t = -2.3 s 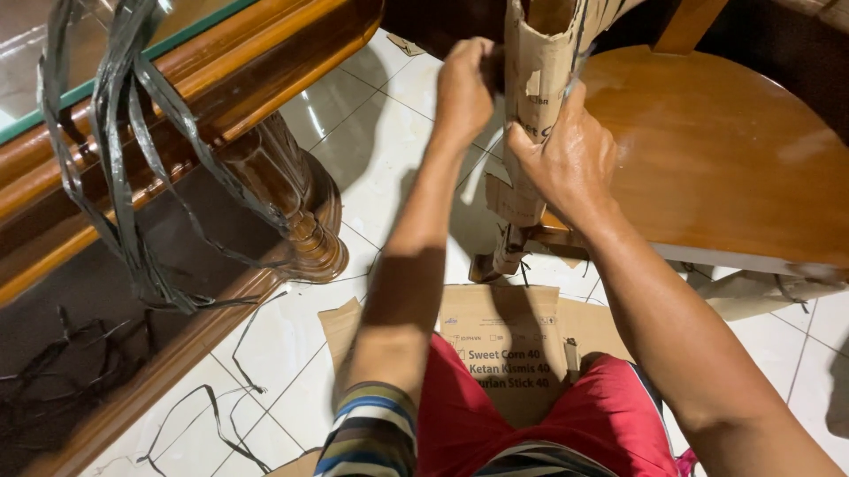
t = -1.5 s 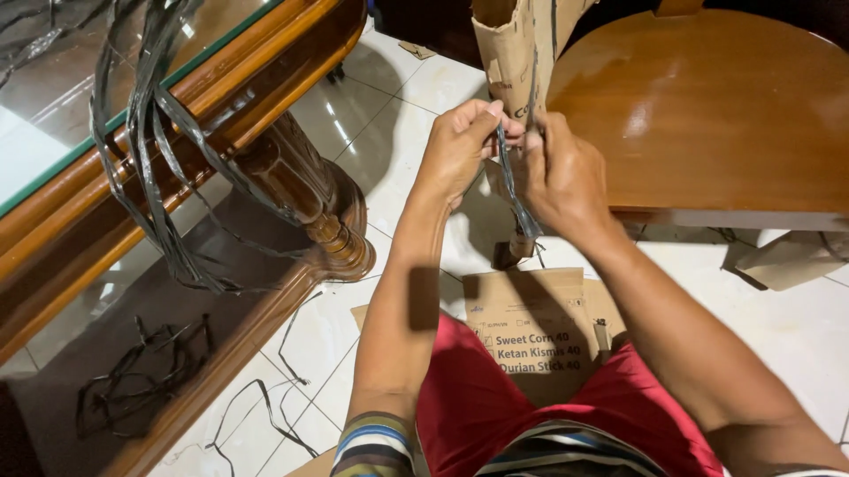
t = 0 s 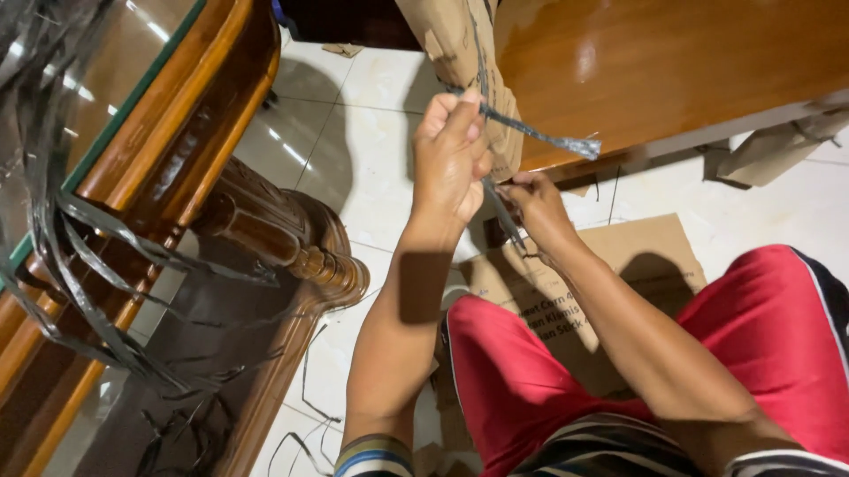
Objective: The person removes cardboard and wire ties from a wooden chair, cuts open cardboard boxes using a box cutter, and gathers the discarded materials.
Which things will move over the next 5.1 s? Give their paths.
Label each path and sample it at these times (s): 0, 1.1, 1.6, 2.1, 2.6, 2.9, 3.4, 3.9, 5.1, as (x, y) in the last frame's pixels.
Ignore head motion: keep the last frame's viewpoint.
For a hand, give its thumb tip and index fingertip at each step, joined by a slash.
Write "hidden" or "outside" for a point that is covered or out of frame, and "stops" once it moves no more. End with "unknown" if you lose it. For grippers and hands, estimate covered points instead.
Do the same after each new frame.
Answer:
black plastic tie strip: (488, 117) (496, 140) (498, 131) (481, 127) (473, 111) (462, 117) (456, 116) (456, 113) (504, 90)
left hand: (474, 96)/(471, 110) (479, 115)/(492, 134) (490, 120)/(495, 139) (482, 118)/(487, 124) (477, 118)/(472, 109) (478, 121)/(470, 109) (476, 123)/(473, 114) (471, 120)/(469, 110) (490, 110)/(487, 131)
right hand: (513, 189)/(518, 175) (559, 132)/(525, 163) (555, 128)/(524, 157) (525, 107)/(518, 91) (498, 107)/(479, 91) (488, 106)/(473, 107) (424, 54)/outside unknown

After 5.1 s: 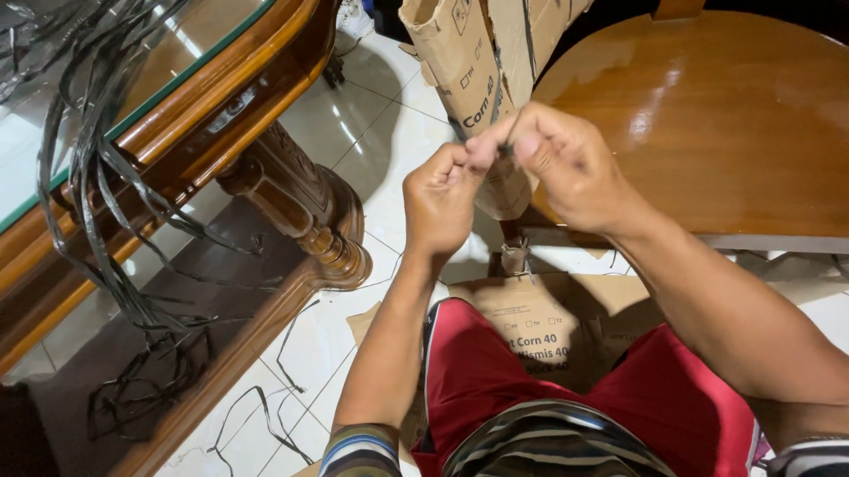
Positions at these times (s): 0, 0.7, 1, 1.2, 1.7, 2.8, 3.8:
black plastic tie strip: (494, 146) (460, 145) (465, 138) (462, 134) (474, 144) (481, 137) (479, 148)
left hand: (485, 157)/(478, 175) (413, 114)/(443, 142) (436, 89)/(445, 129) (434, 84)/(439, 123) (451, 147)/(470, 136) (475, 161)/(474, 153) (483, 151)/(482, 160)
right hand: (520, 140)/(502, 156) (495, 75)/(510, 93) (474, 109)/(494, 102) (484, 118)/(494, 105) (499, 140)/(499, 136) (508, 141)/(497, 142) (499, 147)/(500, 148)

